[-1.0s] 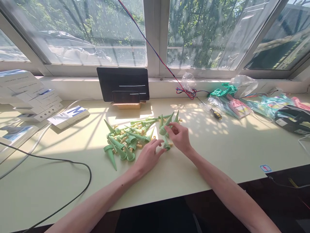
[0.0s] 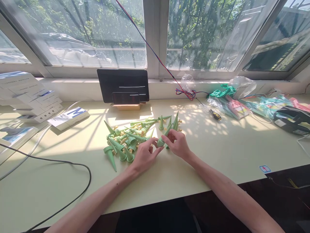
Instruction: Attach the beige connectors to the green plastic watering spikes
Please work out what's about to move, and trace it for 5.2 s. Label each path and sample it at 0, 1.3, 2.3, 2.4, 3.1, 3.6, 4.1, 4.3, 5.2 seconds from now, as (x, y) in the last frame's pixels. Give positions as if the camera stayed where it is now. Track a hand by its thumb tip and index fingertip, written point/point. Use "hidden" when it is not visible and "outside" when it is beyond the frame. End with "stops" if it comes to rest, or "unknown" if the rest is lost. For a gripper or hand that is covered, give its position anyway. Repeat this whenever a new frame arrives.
green plastic watering spike: (164, 138) (154, 136) (144, 128) (144, 129) (147, 129) stops
green plastic watering spike: hidden (188, 124) (175, 136) stops
small beige connector: hidden hidden (153, 141) (153, 141) (153, 141) (153, 139) (154, 142) (154, 144) (156, 149)
left hand: (163, 147)/(160, 144) (157, 142)/(152, 139) (144, 136)/(144, 132) (143, 136)/(144, 132) (146, 137)/(147, 135) stops
right hand: (163, 136)/(168, 141) (182, 126)/(184, 127) (174, 131)/(181, 132) (178, 128)/(185, 130) (156, 144)/(153, 142) (156, 144)/(152, 143) (156, 147)/(154, 150) stops

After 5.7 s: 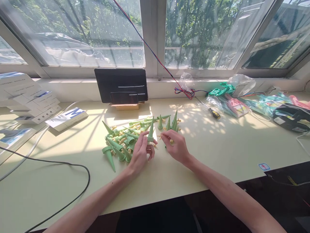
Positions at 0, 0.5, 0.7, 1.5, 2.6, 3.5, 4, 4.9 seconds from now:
left hand: (148, 136)/(152, 134) (152, 136)/(157, 137) (154, 137)/(158, 140) (155, 140)/(156, 137) (158, 141)/(157, 138) (157, 140)/(156, 136) (157, 142)/(157, 135) (156, 139)/(154, 136)
right hand: (163, 136)/(161, 138) (162, 137)/(160, 140) (162, 138)/(159, 140) (162, 138)/(159, 139) (162, 137)/(159, 138) (160, 139)/(161, 142) stops

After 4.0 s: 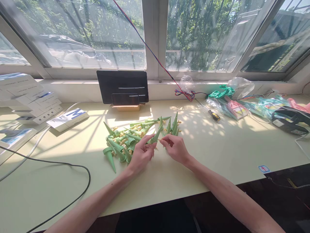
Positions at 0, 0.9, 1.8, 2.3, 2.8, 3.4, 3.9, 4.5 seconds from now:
left hand: (158, 143)/(157, 136) (156, 140)/(155, 137) (155, 139)/(157, 142) (158, 142)/(158, 137) (158, 143)/(157, 136) (157, 144)/(157, 143) (151, 142)/(157, 137) (150, 138)/(155, 133)
right hand: (161, 140)/(162, 145) (159, 142)/(159, 135) (164, 141)/(159, 144) (161, 141)/(162, 147) (160, 141)/(165, 149) (164, 140)/(161, 146) stops

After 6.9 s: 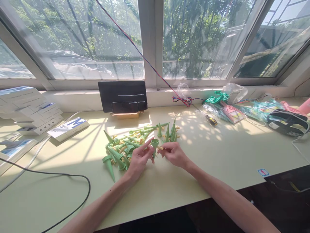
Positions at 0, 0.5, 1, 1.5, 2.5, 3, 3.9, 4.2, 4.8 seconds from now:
green plastic watering spike: (154, 148) (154, 146) (151, 151) (152, 152) (155, 147) (156, 144) (157, 141) (156, 143) (155, 144)
small beige connector: (160, 148) (160, 149) (157, 153) (157, 153) (159, 151) (160, 148) stops
left hand: (155, 148)/(156, 137) (150, 144)/(154, 138) (151, 144)/(150, 154) (153, 146)/(151, 155) (153, 147)/(153, 152) (153, 148)/(156, 144) (155, 147)/(155, 142) (156, 149)/(156, 144) (156, 151)/(156, 145)

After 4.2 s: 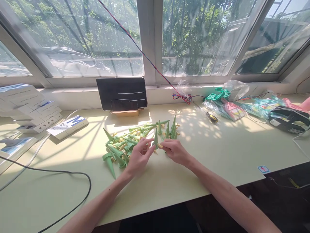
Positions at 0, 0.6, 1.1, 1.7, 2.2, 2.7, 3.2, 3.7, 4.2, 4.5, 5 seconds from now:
green plastic watering spike: (156, 140) (155, 142) (155, 143) (155, 146) (154, 146) (156, 145) (155, 143) (154, 142) (155, 149) stops
right hand: (162, 145)/(163, 153) (162, 146)/(165, 154) (162, 146)/(167, 153) (161, 145)/(163, 152) (161, 145)/(165, 153) (161, 147)/(168, 154) (158, 147)/(161, 155) (158, 145)/(161, 155) (159, 149)/(163, 155) stops

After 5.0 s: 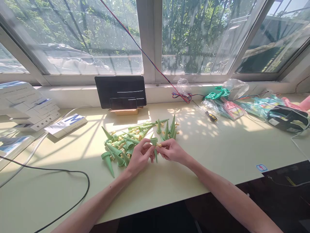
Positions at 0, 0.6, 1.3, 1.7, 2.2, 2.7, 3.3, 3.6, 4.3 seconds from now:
left hand: (157, 146)/(154, 146) (159, 148)/(157, 152) (158, 147)/(156, 151) (158, 147)/(156, 148) (158, 146)/(155, 150) (156, 145)/(154, 138) (155, 149)/(153, 144) (155, 149)/(154, 143) (163, 164)/(161, 173)
right hand: (155, 147)/(161, 155) (156, 151)/(163, 155) (154, 152)/(163, 157) (153, 152)/(162, 158) (153, 152)/(162, 156) (162, 137)/(166, 147) stops

